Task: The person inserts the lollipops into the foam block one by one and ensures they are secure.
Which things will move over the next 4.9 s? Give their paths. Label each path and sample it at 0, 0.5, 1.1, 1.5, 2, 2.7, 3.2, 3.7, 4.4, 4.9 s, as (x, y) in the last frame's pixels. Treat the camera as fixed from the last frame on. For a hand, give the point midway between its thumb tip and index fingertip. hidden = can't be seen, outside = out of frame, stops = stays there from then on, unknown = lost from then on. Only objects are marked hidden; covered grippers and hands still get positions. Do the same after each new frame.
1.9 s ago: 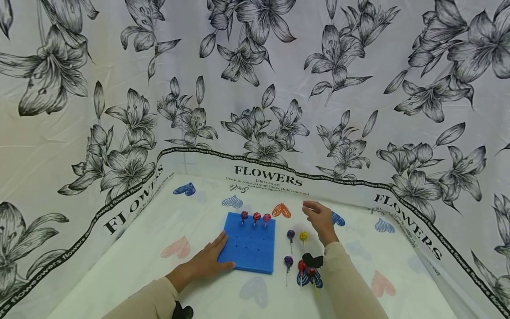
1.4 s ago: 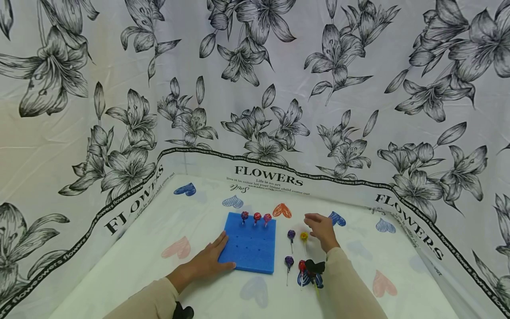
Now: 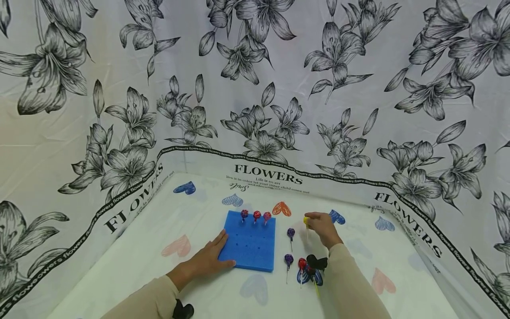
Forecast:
yellow lollipop: (307, 221) (300, 206) (287, 198) (276, 195) (260, 196) (243, 211) (239, 219) (238, 223) stops
right hand: (301, 219) (295, 204) (283, 196) (272, 193) (256, 192) (237, 206) (232, 216) (231, 221) (230, 223) (240, 205)

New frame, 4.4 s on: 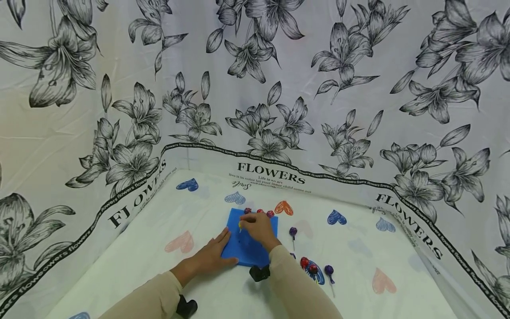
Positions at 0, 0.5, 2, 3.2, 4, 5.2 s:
purple lollipop: (293, 231) (293, 231) (293, 231) (293, 233) (295, 209) (270, 198)
right hand: (234, 221) (245, 203) (287, 213) (287, 228) (290, 206) (265, 195)

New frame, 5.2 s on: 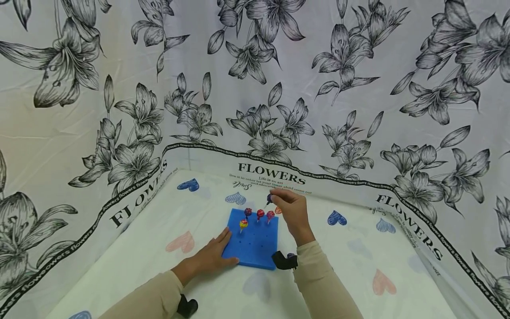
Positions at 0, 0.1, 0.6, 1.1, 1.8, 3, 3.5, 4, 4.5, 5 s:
purple lollipop: (270, 198) (267, 201) (260, 214) (258, 222) stops
right hand: (266, 195) (262, 197) (255, 212) (252, 219) (249, 225) (284, 201) (320, 205) (337, 221) (329, 245) (323, 262)

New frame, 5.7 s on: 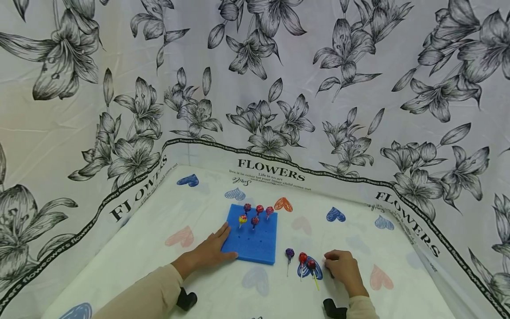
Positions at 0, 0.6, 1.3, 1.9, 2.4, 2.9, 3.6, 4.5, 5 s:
purple lollipop: (328, 264) (325, 231) (308, 202) (297, 193) (278, 204) (271, 215) (269, 222) stops
right hand: (321, 262) (322, 226) (304, 199) (293, 189) (274, 200) (266, 213) (263, 220) (271, 213) (283, 206)

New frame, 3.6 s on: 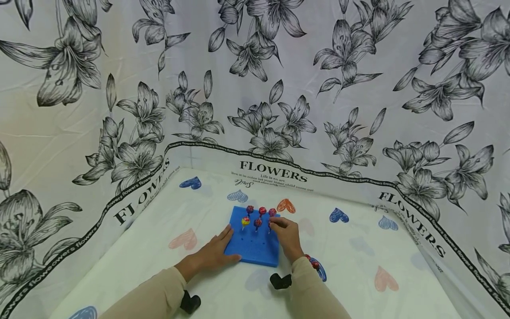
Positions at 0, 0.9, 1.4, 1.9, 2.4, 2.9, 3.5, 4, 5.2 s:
dark red lollipop with yellow stick: (315, 266) (315, 266) (315, 266) (315, 266) (315, 266) (315, 266) (316, 265) (325, 253) (287, 211)
right hand: (265, 222) (274, 215) (285, 207) (309, 218) (318, 236) (311, 253) (308, 262) (319, 250) (283, 210)

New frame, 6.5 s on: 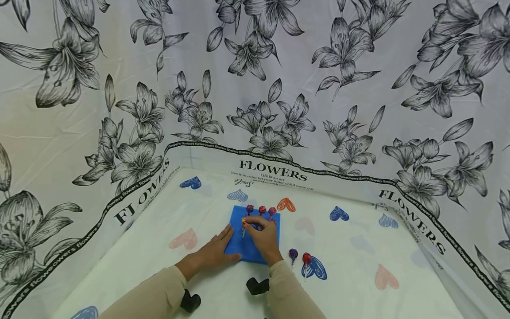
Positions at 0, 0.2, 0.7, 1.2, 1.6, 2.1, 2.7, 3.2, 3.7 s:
right hand: (238, 223) (238, 223) (237, 227) (238, 228) (249, 220) (267, 213) (295, 222) (305, 233) (303, 246)

